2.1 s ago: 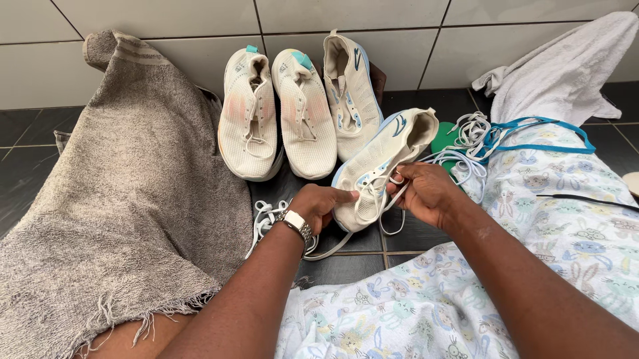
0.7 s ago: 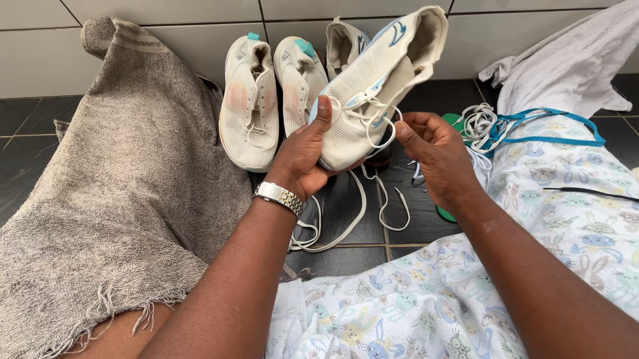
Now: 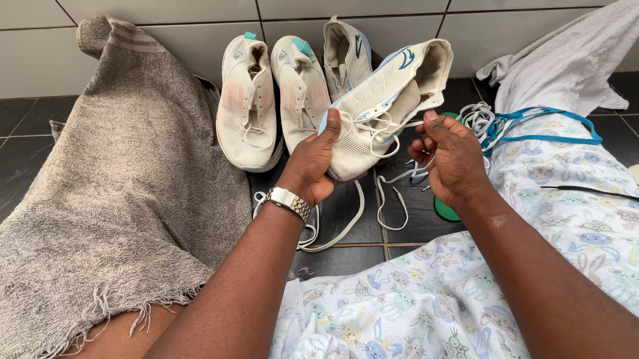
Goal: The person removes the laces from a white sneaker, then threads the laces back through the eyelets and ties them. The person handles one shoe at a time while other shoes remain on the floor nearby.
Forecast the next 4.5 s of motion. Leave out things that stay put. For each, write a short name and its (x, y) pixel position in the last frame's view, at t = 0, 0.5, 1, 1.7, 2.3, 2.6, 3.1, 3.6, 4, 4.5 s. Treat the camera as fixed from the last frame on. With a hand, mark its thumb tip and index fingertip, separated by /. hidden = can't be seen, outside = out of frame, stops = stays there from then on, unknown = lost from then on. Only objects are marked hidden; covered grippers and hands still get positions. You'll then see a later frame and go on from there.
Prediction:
white sneaker with blue trim: (382, 108) (391, 119) (405, 162) (405, 162) (406, 160) (404, 174) (393, 173) (394, 180) stops
white shoelace: (384, 132) (384, 149) (406, 181) (414, 167) (403, 185) (404, 191) (399, 191) (385, 191) stops
left hand: (330, 111)/(348, 128) (348, 123)/(361, 141) (341, 134)/(356, 129) (390, 187)/(384, 204) (380, 174)/(379, 150) (377, 189)/(376, 163) (384, 176)/(373, 164) (371, 174)/(372, 170) (373, 175)/(373, 171) (375, 177)/(378, 172)
right hand: (431, 111)/(424, 128) (413, 126)/(409, 149) (429, 152)/(441, 152) (458, 102)/(442, 104) (423, 160)/(425, 143) (421, 167)/(418, 164) (403, 172)/(389, 155) (385, 173)/(385, 172) (386, 184)/(390, 180) (386, 185)/(390, 183)

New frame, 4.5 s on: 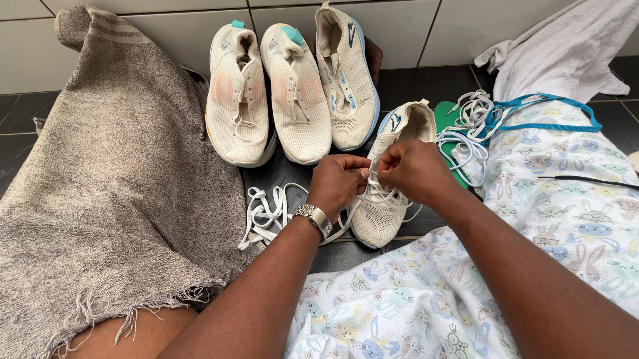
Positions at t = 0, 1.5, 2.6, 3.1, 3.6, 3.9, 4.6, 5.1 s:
white sneaker with blue trim: (389, 174) (382, 174) (384, 167) (382, 164) (378, 141) (379, 146) (384, 147) (384, 150)
white shoelace: (377, 187) (382, 182) (367, 173) (369, 176) (368, 161) (370, 165) (381, 166) (381, 168)
left hand: (370, 170)/(373, 165) (369, 170)/(362, 167) (319, 118)/(323, 124) (356, 136)/(335, 138) (357, 152)/(352, 164) (358, 154)/(344, 170) (366, 163)/(361, 155) (367, 152)/(361, 152)
right hand: (381, 178)/(385, 176) (379, 172)/(376, 160) (391, 154)/(382, 154) (396, 159)/(387, 151) (405, 151)/(429, 135) (392, 159)/(395, 157) (404, 156)/(408, 161) (402, 161)/(409, 162)

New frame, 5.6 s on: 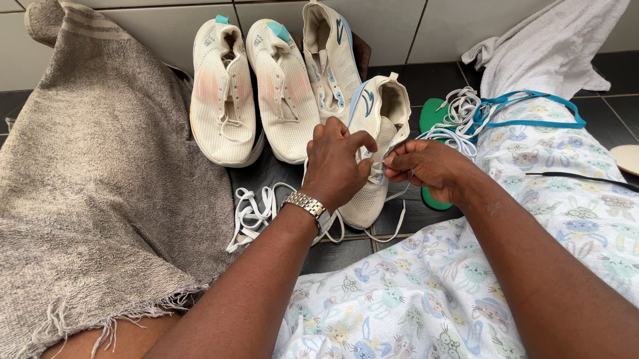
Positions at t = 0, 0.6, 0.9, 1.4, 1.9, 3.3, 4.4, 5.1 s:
white sneaker with blue trim: (373, 152) (367, 151) (369, 153) (368, 153) (369, 157) (367, 159) (354, 162) (351, 159)
white shoelace: (376, 171) (381, 169) (379, 172) (378, 173) (374, 181) (366, 184) (356, 183) (348, 184)
left hand: (367, 164)/(368, 154) (374, 172)/(374, 167) (374, 176)/(373, 168) (376, 178)/(372, 168) (367, 176)/(369, 163) (380, 163)/(338, 146) (353, 145)/(355, 150) (355, 177)/(343, 187)
right hand: (388, 163)/(388, 165) (385, 163)/(384, 173) (384, 165)/(384, 172) (386, 161)/(380, 176) (382, 170)/(386, 173) (377, 154)/(371, 155) (358, 162)/(383, 147) (352, 175)/(361, 180)

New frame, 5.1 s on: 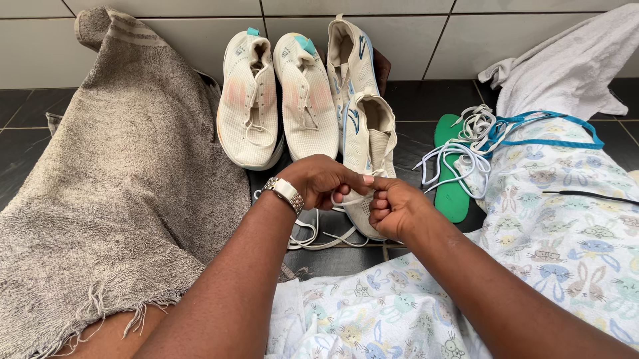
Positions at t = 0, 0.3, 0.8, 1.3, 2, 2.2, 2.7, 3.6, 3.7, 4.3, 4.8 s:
white sneaker with blue trim: (368, 165) (366, 183) stops
white shoelace: (363, 189) (370, 180) (414, 170) (403, 168) (375, 181) (373, 191) (373, 181) (379, 192) stops
left hand: (371, 183)/(359, 192) (347, 157)/(345, 170) (362, 172)/(355, 146) (372, 139)/(382, 145) (357, 213)/(348, 208) (332, 223)/(322, 210) (385, 162)/(382, 156) (378, 166)/(375, 163) (380, 173)/(377, 174) (382, 174)/(379, 180) (394, 173)/(377, 180)
right hand: (367, 181)/(376, 186) (404, 158)/(399, 164) (442, 120)/(420, 117) (434, 134)/(418, 135) (445, 141)/(442, 140) (457, 142)/(455, 141) (405, 149)/(405, 152) (398, 168)/(398, 171) (400, 169)/(399, 171) (399, 176)/(396, 168) (384, 180)/(388, 175)

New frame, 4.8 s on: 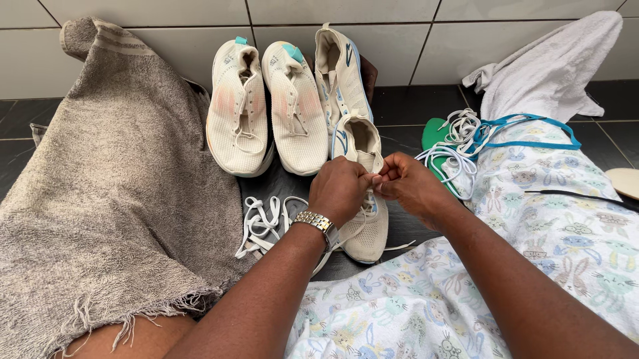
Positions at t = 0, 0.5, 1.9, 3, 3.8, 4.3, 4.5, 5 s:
white shoelace: (368, 197) (371, 199) (361, 195) (359, 192) (360, 186) (353, 188) (359, 179) (367, 188)
left hand: (382, 176)/(367, 184) (383, 175)/(367, 195) (359, 174)/(348, 188) (340, 180)/(340, 173) (340, 206)/(349, 172) (343, 172)/(342, 143) (314, 182)/(306, 178) (353, 179)/(347, 182)
right hand: (373, 183)/(377, 178) (385, 179)/(379, 178) (369, 197)/(378, 179) (374, 201)/(382, 198) (406, 172)/(410, 173) (363, 180)/(362, 182) (390, 159)/(388, 161) (375, 165)/(374, 169)

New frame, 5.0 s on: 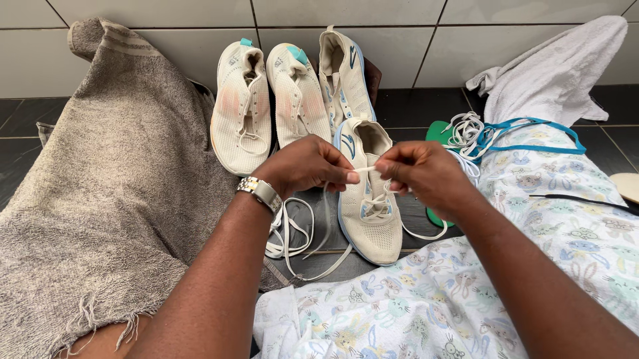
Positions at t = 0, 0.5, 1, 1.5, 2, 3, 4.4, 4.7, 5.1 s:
white shoelace: (371, 187) (375, 197) (377, 199) (385, 192) (377, 203) (376, 198) (361, 204) (364, 204) (357, 194)
left hand: (358, 179)/(351, 181) (372, 182)/(363, 184) (375, 184)/(365, 185) (376, 165)/(349, 181) (361, 170)/(358, 176) (361, 186)/(361, 177) (358, 184)/(350, 164) (360, 192)/(348, 190) (277, 134)/(268, 136)
right hand: (380, 165)/(378, 169) (372, 179)/(373, 176) (371, 189)/(369, 175) (403, 169)/(404, 168) (375, 185)/(379, 187) (365, 202)/(371, 194) (372, 172)/(377, 183) stops

